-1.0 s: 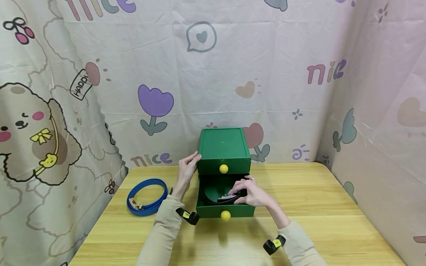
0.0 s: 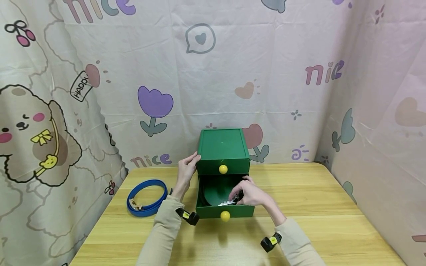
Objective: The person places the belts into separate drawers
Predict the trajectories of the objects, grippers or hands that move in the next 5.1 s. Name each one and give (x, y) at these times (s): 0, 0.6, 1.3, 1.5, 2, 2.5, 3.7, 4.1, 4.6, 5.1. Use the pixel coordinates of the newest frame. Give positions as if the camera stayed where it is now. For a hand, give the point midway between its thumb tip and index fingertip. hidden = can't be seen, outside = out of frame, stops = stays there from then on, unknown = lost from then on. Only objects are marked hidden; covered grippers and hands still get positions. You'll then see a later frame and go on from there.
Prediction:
right hand: (229, 206) (228, 204) (231, 190) (234, 189) (235, 197) (230, 207) (220, 220) stops

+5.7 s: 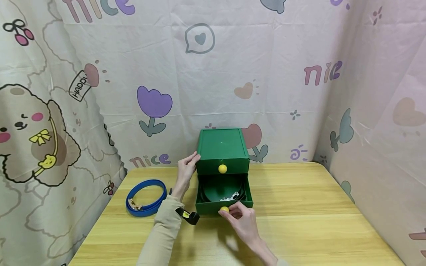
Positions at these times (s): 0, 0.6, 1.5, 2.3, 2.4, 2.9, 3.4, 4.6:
green drawer with yellow knob: (224, 200) (224, 198) (224, 195) (224, 192) (224, 192) (224, 190) (224, 188) (224, 186)
right hand: (219, 216) (220, 210) (218, 208) (219, 204) (219, 204) (219, 201) (219, 198) (219, 192)

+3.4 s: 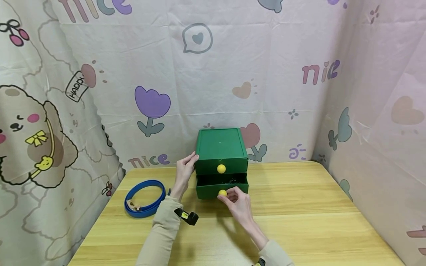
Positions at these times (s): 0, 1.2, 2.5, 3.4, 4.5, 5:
right hand: (217, 198) (218, 192) (218, 187) stops

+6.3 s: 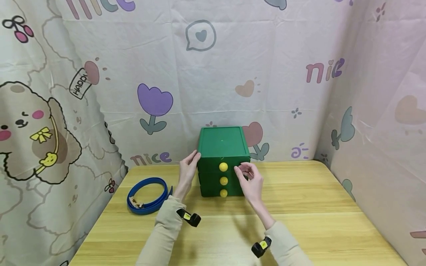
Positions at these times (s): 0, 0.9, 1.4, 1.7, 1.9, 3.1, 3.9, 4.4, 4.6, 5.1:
left hand: (193, 152) (193, 167) (213, 191) (218, 196) (220, 197) (221, 197) (221, 204) (222, 207) (222, 209) (223, 212)
right hand: (234, 167) (245, 150) stops

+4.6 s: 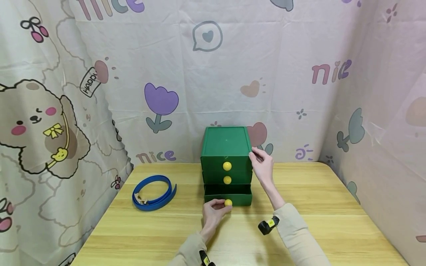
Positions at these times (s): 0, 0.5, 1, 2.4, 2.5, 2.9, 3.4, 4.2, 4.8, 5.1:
green drawer with yellow knob: (228, 195) (228, 197) (229, 199) (229, 201) (229, 201) (229, 202) (229, 204) stops
left hand: (225, 207) (226, 211) (225, 216) (226, 217) (226, 218) (227, 221) (226, 224) (226, 228) stops

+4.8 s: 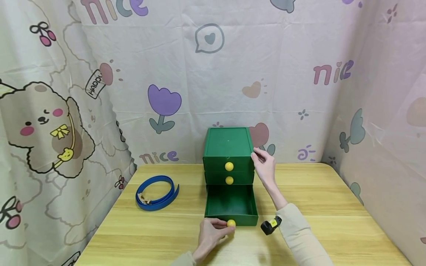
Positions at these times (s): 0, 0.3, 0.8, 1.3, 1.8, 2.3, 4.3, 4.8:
left hand: (228, 229) (228, 228) (228, 232) (227, 233) (215, 226) (186, 199) (168, 200) (167, 198)

